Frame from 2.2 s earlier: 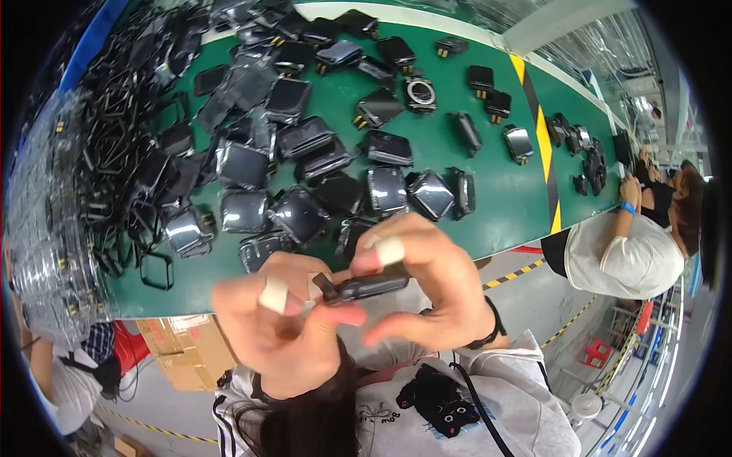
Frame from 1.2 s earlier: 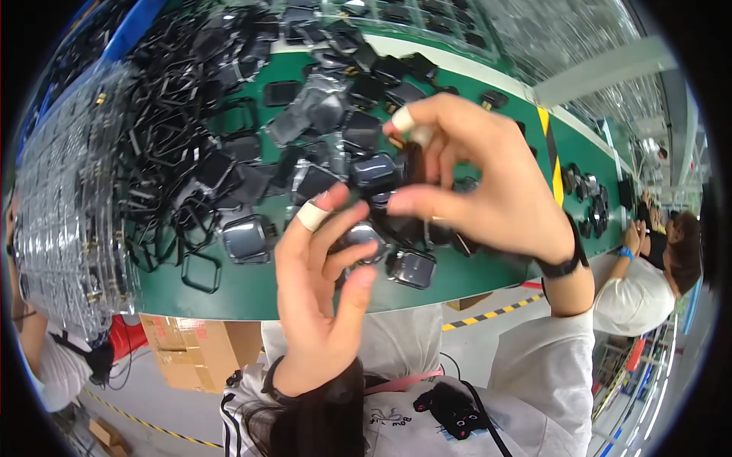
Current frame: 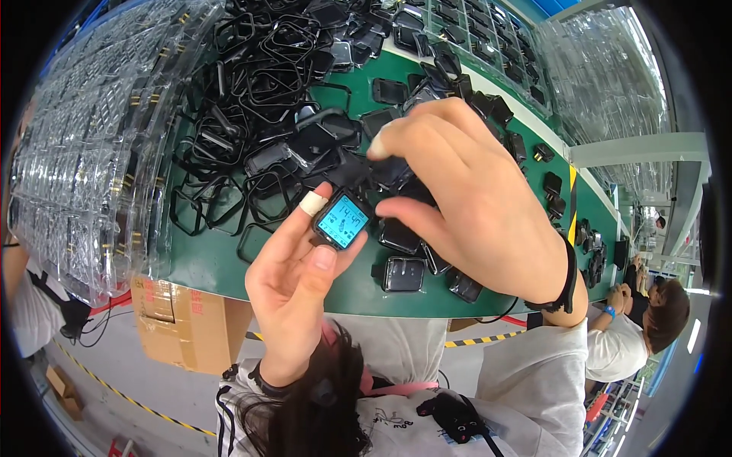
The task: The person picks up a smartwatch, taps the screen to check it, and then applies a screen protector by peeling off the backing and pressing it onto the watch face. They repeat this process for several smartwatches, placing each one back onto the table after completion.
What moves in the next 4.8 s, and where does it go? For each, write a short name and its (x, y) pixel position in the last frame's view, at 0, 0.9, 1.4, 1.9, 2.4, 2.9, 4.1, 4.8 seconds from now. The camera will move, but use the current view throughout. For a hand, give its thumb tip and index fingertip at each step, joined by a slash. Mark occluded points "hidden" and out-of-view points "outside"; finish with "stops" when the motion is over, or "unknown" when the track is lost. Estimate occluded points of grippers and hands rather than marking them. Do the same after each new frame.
black smartwatch: (341, 221) (276, 245) (278, 246) (388, 263) (444, 284) (460, 314) (449, 304) (510, 189)
screen protector: hidden (325, 132) (388, 245) (462, 294) (464, 290) (470, 317) hidden hidden
left hand: (326, 245)/(312, 187) (293, 274)/(245, 217) (281, 278)/(244, 226) (400, 291)/(369, 224) (452, 316)/(448, 250) (461, 313)/(463, 293) (435, 312)/(459, 313) (464, 286)/(451, 251)
right hand: (395, 213)/(382, 158) (332, 147)/(313, 119) (427, 252)/(446, 265) (481, 290)/(503, 306) (472, 293)/(485, 270) (472, 329)/(486, 300) (445, 324)/(468, 308) (513, 187)/(524, 177)

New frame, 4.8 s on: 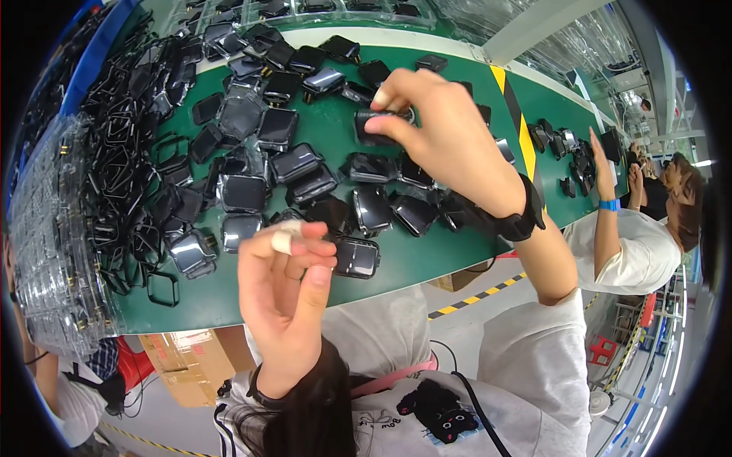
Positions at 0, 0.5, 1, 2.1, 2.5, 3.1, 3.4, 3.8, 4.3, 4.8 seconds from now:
black smartwatch: (375, 74) (326, 122) (158, 256) (136, 285) (167, 281) (300, 281) (314, 284) (322, 296) (330, 313) (341, 283)
screen protector: hidden hidden hidden hidden (227, 296) (317, 303) (323, 284) (325, 296) (332, 314) hidden
left hand: (327, 267)/(290, 235) (260, 235)/(267, 180) (167, 275)/(149, 236) (137, 304)/(124, 265) (169, 305)/(156, 252) (320, 314)/(283, 239) (343, 317)/(306, 240) (332, 298)/(293, 249) (338, 320)/(314, 297) (330, 298)/(327, 268)
right hand: (378, 121)/(389, 103) (345, 144)/(345, 115) (175, 160)/(171, 151) (185, 204)/(161, 200) (259, 318)/(241, 333) (342, 318)/(341, 289) (337, 281)/(331, 246) (332, 304)/(335, 262) (339, 326)/(346, 293) (385, 245)/(381, 199)

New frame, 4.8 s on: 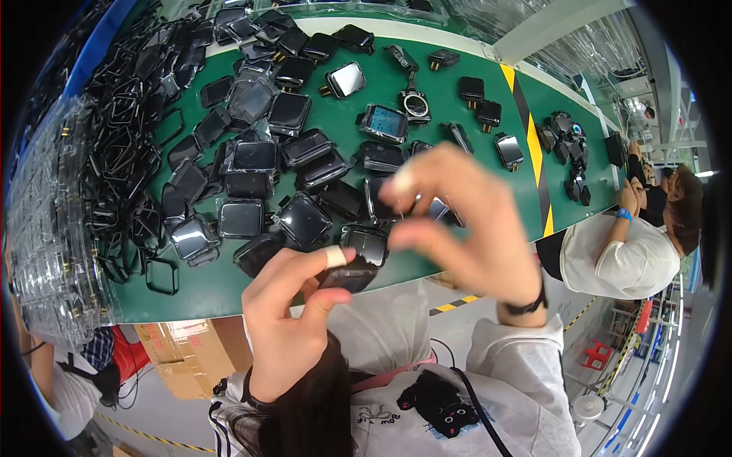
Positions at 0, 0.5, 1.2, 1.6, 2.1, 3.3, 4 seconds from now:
black smartwatch: (349, 274) (322, 241) (312, 239) stops
black smartwatch: (415, 106) (409, 83) (172, 294) (152, 274) (142, 270) (158, 273) (230, 237)
screen protector: hidden hidden hidden hidden hidden (175, 161) (283, 268)
left hand: (336, 290)/(334, 258) (311, 244)/(307, 215) (187, 305)/(154, 273) (159, 290)/(136, 264) (147, 288)/(128, 256) (156, 292)/(138, 255) (250, 281)/(195, 203)
right hand: (396, 235)/(395, 187) (423, 103)/(391, 70) (175, 203)/(148, 201) (169, 211)/(146, 213) (162, 217)/(139, 209) (181, 167)/(163, 163) (328, 272)/(305, 283)

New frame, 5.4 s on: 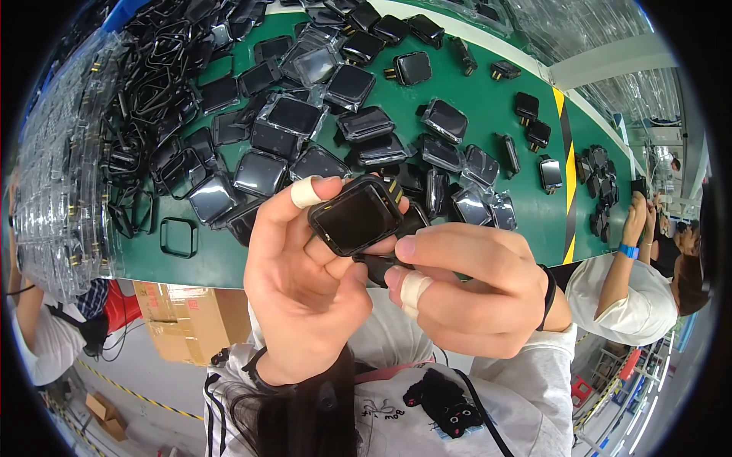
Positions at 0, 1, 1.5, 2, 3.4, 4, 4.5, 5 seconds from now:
black smartwatch: (356, 216) (374, 241) (378, 273) (390, 295) (353, 248) stops
black smartwatch: (412, 67) (412, 67) (412, 67) (412, 67) hidden (182, 192) (178, 206) (238, 219)
screen protector: (381, 270) (376, 244) (378, 275) (390, 297) hidden hidden hidden hidden
left hand: (363, 268)/(328, 173) (362, 279)/(356, 198) (377, 286)/(351, 235) (387, 295)/(376, 278) (340, 212)/(298, 155) (131, 220)/(127, 183) (114, 234)/(145, 176) (161, 251)/(187, 186)
right hand: (404, 279)/(429, 294) (393, 242)/(398, 210) (389, 284)/(400, 245) (388, 310)/(410, 275) (343, 137)/(362, 111) (168, 156)/(163, 141) (169, 151)/(154, 142) (194, 200)/(174, 185)

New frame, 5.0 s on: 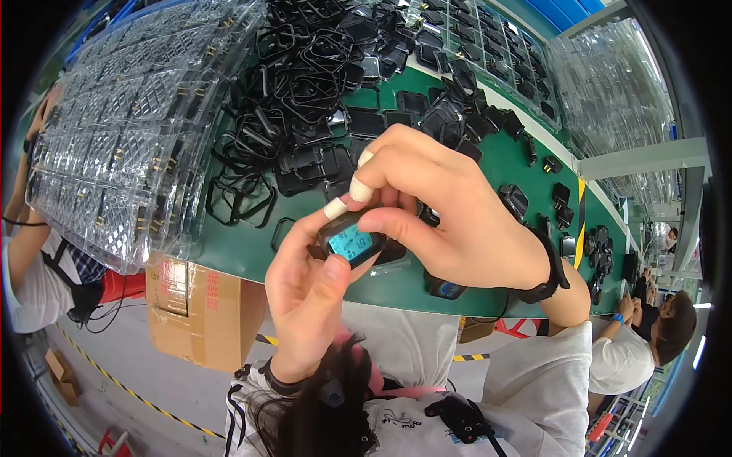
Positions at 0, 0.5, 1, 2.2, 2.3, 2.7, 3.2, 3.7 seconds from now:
black smartwatch: (352, 239) (316, 231) (319, 229) (474, 277) (475, 278) (478, 284) (473, 282) (468, 284)
screen protector: (366, 122) (364, 121) (430, 135) (533, 314) (532, 330) (556, 343) (536, 295) (507, 283)
left hand: (330, 253)/(338, 198) (287, 254)/(298, 190) (310, 255)/(298, 193) (481, 304)/(479, 248) (481, 305)/(480, 252) (480, 308)/(482, 257) (466, 308)/(478, 256) (479, 312)/(479, 259)
right hand: (370, 216)/(371, 199) (369, 128)/(365, 104) (431, 153)/(411, 133) (517, 323)/(540, 334) (519, 345)/(541, 355) (538, 358)/(561, 364) (514, 312)/(531, 297) (488, 289)/(507, 270)

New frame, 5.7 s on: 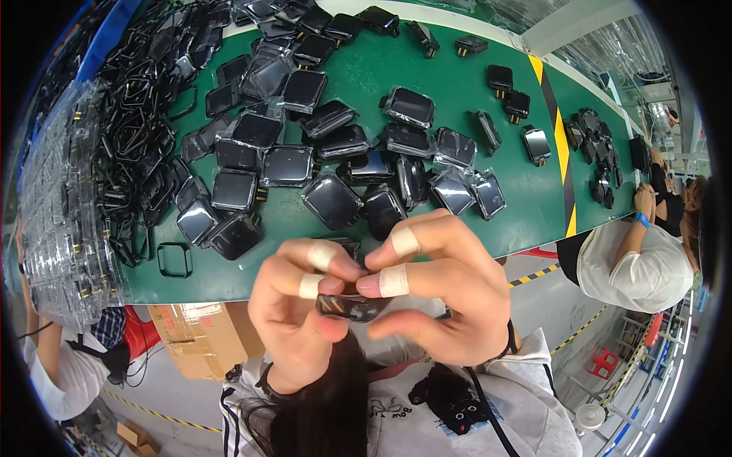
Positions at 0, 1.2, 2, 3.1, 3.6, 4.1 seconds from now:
black smartwatch: (352, 304) (441, 236) (415, 216) stops
black smartwatch: (536, 144) (536, 144) (234, 240) (275, 242) (221, 234) (222, 220)
screen protector: hidden hidden hidden (165, 116) (218, 101) (220, 106)
left hand: (357, 331)/(333, 288) (434, 235)/(439, 209) (189, 280)/(182, 208) (207, 271)/(206, 207) (170, 264)/(174, 207) (188, 243)/(182, 196)
right hand: (366, 318)/(378, 282) (540, 158)/(554, 136) (171, 107)/(155, 93) (218, 227)/(186, 217) (234, 91)/(208, 84) (239, 111)/(218, 94)

